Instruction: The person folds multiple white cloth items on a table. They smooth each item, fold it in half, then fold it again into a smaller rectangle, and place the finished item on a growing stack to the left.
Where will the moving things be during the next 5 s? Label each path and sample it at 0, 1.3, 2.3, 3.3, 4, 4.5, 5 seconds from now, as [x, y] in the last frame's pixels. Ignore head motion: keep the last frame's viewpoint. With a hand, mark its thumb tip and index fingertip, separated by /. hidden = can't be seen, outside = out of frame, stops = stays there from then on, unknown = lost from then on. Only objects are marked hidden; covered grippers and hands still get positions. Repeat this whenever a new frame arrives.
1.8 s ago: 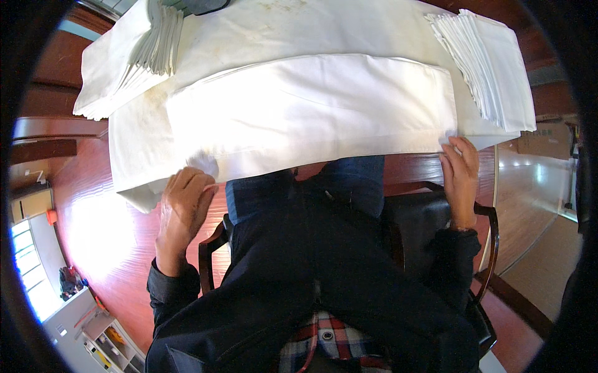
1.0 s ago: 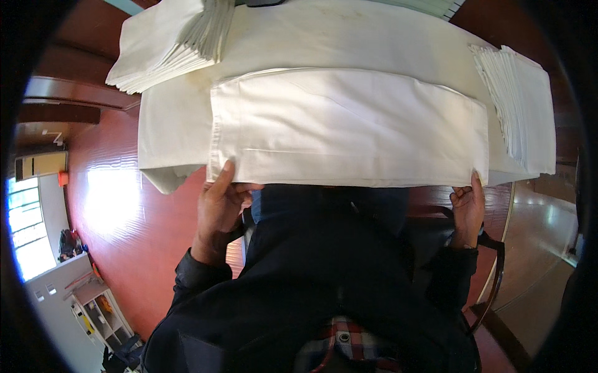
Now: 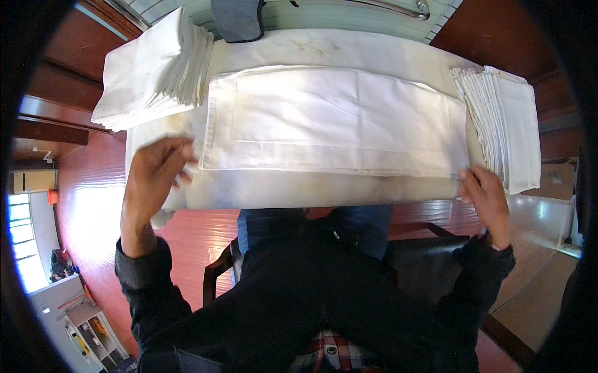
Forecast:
long white folded cloth: [338, 121] [338, 121] [346, 124] [345, 122] [362, 48] [341, 176] [337, 152]
left hand: [185, 149]/[189, 146] [259, 83]/[259, 63] [292, 167]/[303, 146] [237, 130]/[245, 121] unknown
right hand: [461, 172]/[461, 181] [353, 83]/[352, 71] [368, 168]/[368, 151] [409, 152]/[404, 138] unknown

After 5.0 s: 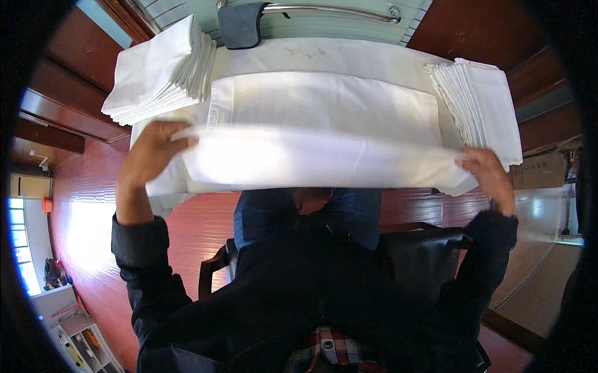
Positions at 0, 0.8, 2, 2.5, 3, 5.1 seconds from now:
long white folded cloth: [325, 131] [325, 118] [299, 119] [299, 119] [299, 119] [304, 126]
left hand: [191, 141]/[190, 140] [218, 92]/[214, 88] [264, 91]/[243, 65] [252, 145]/[239, 108] [224, 114]/[211, 94] [218, 146]/[208, 128]
right hand: [459, 162]/[455, 165] [423, 98]/[423, 101] [318, 100]/[325, 72] [306, 140]/[307, 103] [273, 93]/[273, 78] [250, 81]/[255, 76]

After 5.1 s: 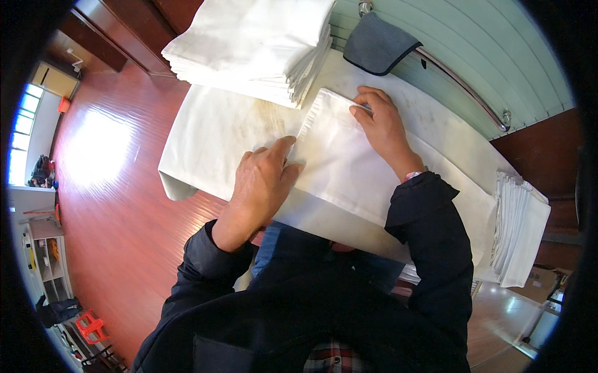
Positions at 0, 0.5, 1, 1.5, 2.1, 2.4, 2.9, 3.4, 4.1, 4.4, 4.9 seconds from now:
long white folded cloth: [378, 177] [373, 176] [374, 170] [350, 181] [358, 187] [358, 187] [358, 187] [358, 187] [358, 187] [358, 187] [358, 198]
left hand: [295, 167]/[290, 139] [293, 172]/[282, 157] [291, 173]/[282, 159] [259, 191]/[251, 191] [222, 166]/[216, 149] [332, 175]/[337, 134] [326, 184]/[335, 137] [363, 245]/[391, 195] [394, 220]/[415, 178] [417, 205]/[432, 168] [439, 186]/[437, 177]
right hand: [353, 108]/[359, 103] [332, 97]/[341, 98] [333, 89]/[343, 91] [296, 106]/[304, 102] [327, 180]/[339, 140] [339, 179]/[358, 138] [434, 205]/[457, 182] [405, 260]/[438, 230] [429, 236]/[449, 213] [434, 193]/[450, 176] [455, 191]/[457, 186]

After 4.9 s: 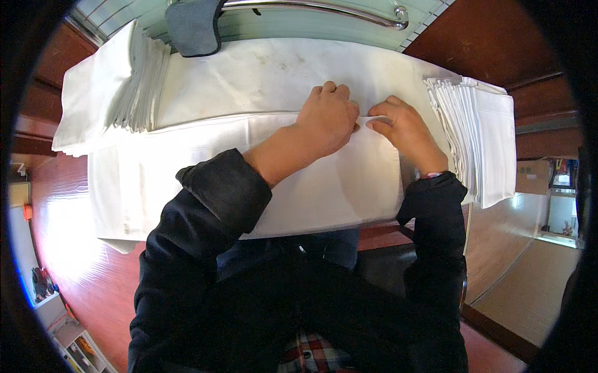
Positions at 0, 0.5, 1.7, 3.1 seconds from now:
long white folded cloth: [266, 177] [280, 182] [280, 177] [274, 178]
left hand: [348, 126]/[342, 117] [346, 127]/[348, 121] [354, 121]/[357, 118] [350, 125]/[346, 113]
right hand: [372, 123]/[374, 116] [387, 128]/[391, 126] [393, 192]/[396, 193] [379, 127]/[381, 117]

